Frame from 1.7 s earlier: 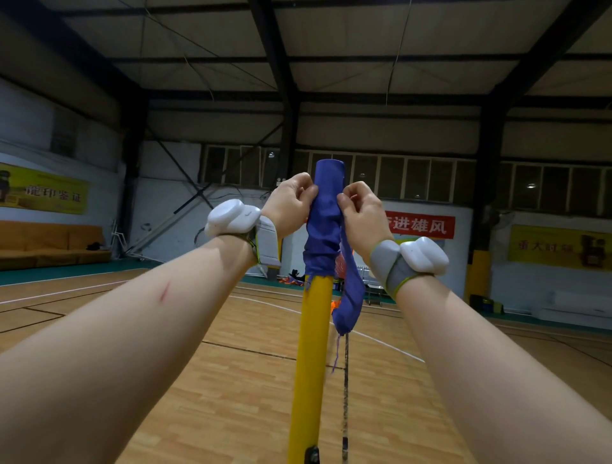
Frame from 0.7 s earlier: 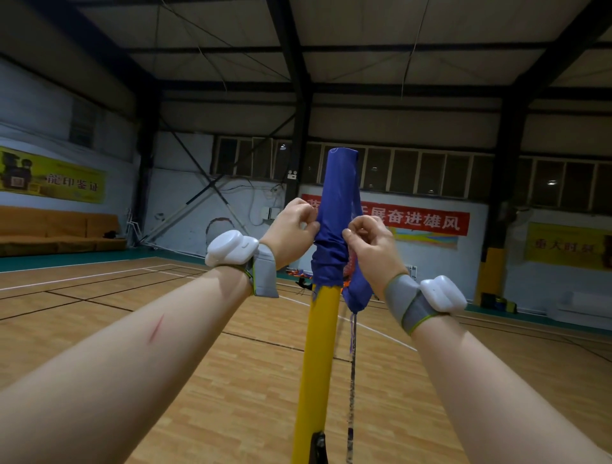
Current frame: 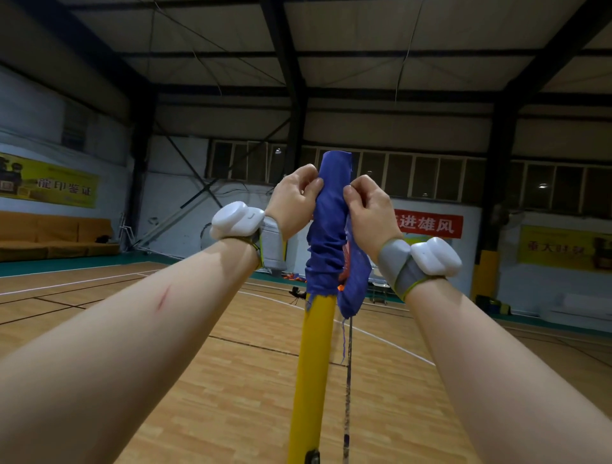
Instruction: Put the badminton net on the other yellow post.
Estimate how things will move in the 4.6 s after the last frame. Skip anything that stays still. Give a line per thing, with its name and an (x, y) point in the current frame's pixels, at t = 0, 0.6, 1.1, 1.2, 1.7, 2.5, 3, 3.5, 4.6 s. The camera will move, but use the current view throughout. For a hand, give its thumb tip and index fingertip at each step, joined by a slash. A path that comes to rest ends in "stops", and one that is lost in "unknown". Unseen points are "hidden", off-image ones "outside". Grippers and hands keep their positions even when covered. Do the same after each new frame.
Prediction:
left hand: (320, 179)/(322, 187) (311, 222)/(309, 228) (310, 224)/(304, 233) (313, 204)/(311, 217) (316, 195)/(319, 204) (311, 225)/(311, 231) (321, 176)/(319, 191) (318, 183)/(317, 195) (317, 184)/(310, 199)
right hand: (345, 185)/(343, 197) (336, 230)/(338, 240) (342, 189)/(341, 197) (344, 191)/(341, 198) (342, 212)/(344, 220) (346, 184)/(349, 196) (348, 188)/(344, 196) (345, 199)/(343, 208) (340, 185)/(340, 196)

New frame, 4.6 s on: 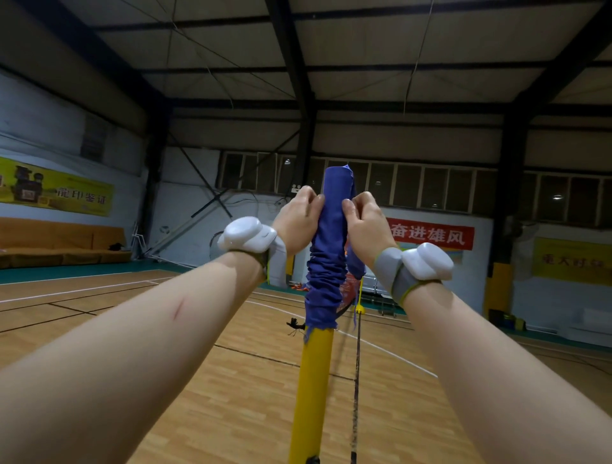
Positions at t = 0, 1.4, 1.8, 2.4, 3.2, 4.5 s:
left hand: (322, 196)/(316, 211) (313, 238)/(312, 248) (313, 237)/(310, 248) (327, 194)/(324, 206) (318, 235)/(314, 247) (324, 197)/(323, 204)
right hand: (345, 198)/(345, 208) (343, 225)/(347, 238) (348, 202)/(345, 212) (348, 214)/(348, 225) (341, 256)/(346, 269) (351, 215)/(351, 225)

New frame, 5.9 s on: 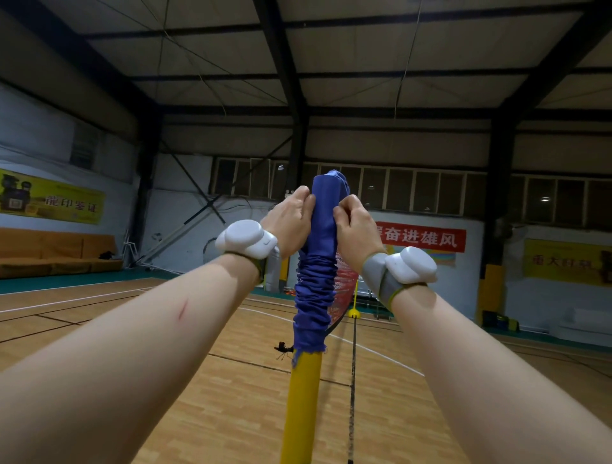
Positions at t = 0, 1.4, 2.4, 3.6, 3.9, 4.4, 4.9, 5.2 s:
red badminton net with blue sleeve: (321, 263) (320, 258) (323, 262) (322, 259) (322, 258) (319, 273) (319, 280) (320, 284)
left hand: (311, 195)/(307, 208) (303, 241)/(298, 252) (315, 202)/(312, 210) (316, 245)/(307, 243) (319, 265)/(314, 258) (313, 307)/(313, 300) (310, 326)/(311, 315) (312, 326)/(309, 315)
right hand: (335, 205)/(333, 212) (331, 244)/(332, 257) (335, 212)/(335, 221) (328, 250)/(334, 256) (323, 269)/(331, 267) (317, 311)/(324, 308) (315, 328)/(322, 325) (315, 335)/(323, 335)

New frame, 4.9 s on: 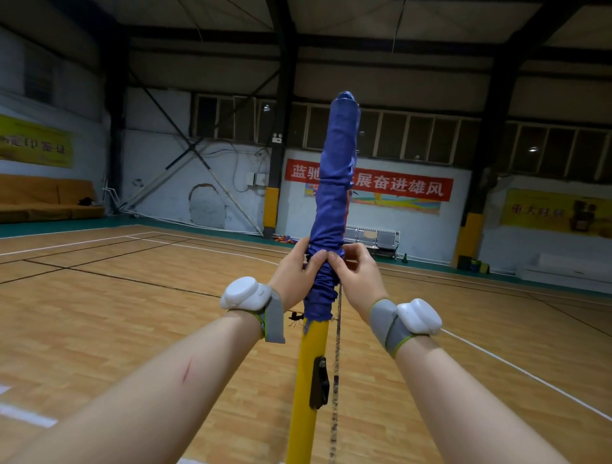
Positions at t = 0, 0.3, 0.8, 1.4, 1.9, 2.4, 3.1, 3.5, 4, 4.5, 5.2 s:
red badminton net with blue sleeve: (332, 207) (333, 211) (333, 211) (335, 210) (333, 216) (335, 218) (334, 219) (334, 217) (332, 220) (332, 230) (332, 234)
left hand: (324, 248)/(323, 240) (327, 248)/(322, 241) (329, 238)/(323, 225) (316, 283)/(311, 270) (314, 323)/(310, 311) (318, 285)/(315, 274) (308, 330)/(309, 331) (305, 287)/(307, 292) (298, 326)/(301, 335) (296, 342)/(296, 326) (318, 339)/(300, 325)
right hand: (328, 251)/(333, 249) (328, 257)/(334, 258) (330, 230)/(333, 228) (326, 288)/(338, 276) (314, 331)/(325, 303) (326, 287)/(338, 268) (317, 337)/(323, 324) (331, 293)/(332, 291) (324, 333)/(326, 333) (339, 338)/(334, 333) (333, 355)/(329, 343)

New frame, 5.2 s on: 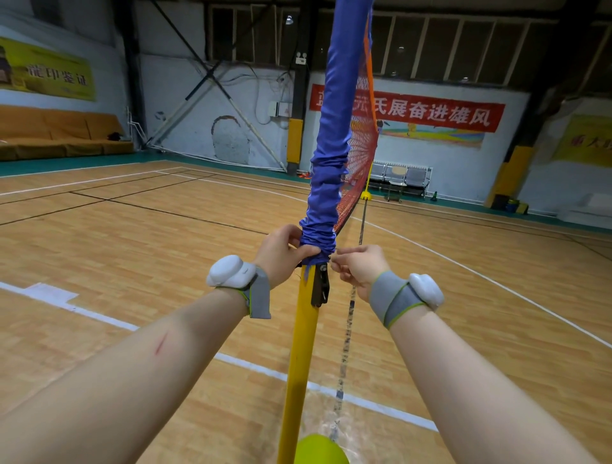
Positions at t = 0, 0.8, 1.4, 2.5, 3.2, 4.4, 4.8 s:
red badminton net with blue sleeve: (338, 139) (340, 139) (343, 140) (340, 167) (334, 172) (331, 184) (330, 181)
left hand: (319, 245)/(303, 233) (320, 249)/(304, 240) (313, 270)/(304, 282) (310, 305)/(309, 312) (294, 282)/(299, 284) (295, 278)/(298, 272) (300, 275)/(299, 275)
right hand: (334, 261)/(332, 252) (326, 261)/(328, 268) (328, 266)/(329, 270) (327, 311)/(330, 308) (329, 293)/(320, 294) (335, 286)/(323, 285) (333, 278)/(326, 284)

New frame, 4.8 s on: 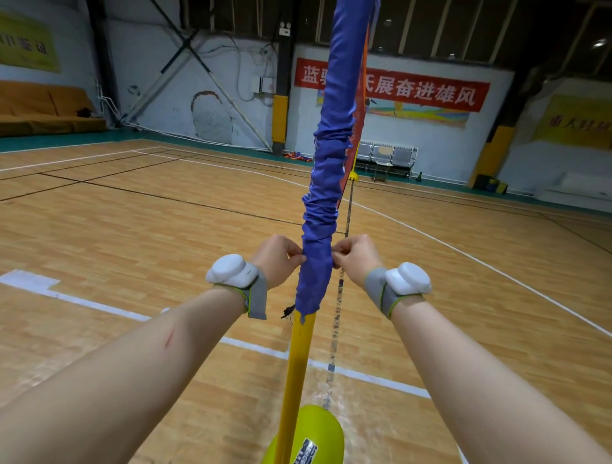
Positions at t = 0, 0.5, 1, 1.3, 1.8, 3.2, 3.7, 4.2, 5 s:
red badminton net with blue sleeve: (333, 158) (332, 162) (331, 171) (330, 173) (330, 178) (328, 188) (330, 180) (332, 176) (331, 175)
left hand: (303, 253)/(302, 253) (304, 256)/(301, 256) (304, 262)/(301, 267) (299, 278)/(295, 285) (300, 283)/(297, 277) (290, 297)/(289, 310) (301, 268)/(302, 269) (292, 277)/(290, 290) (288, 281)/(299, 282)
right hand: (336, 255)/(330, 262) (339, 275)/(331, 279) (332, 283)/(336, 291) (326, 300)/(326, 307) (325, 310)/(327, 312) (328, 314)/(325, 320) (332, 283)/(334, 289) (334, 292)/(330, 301) (328, 297)/(330, 302)

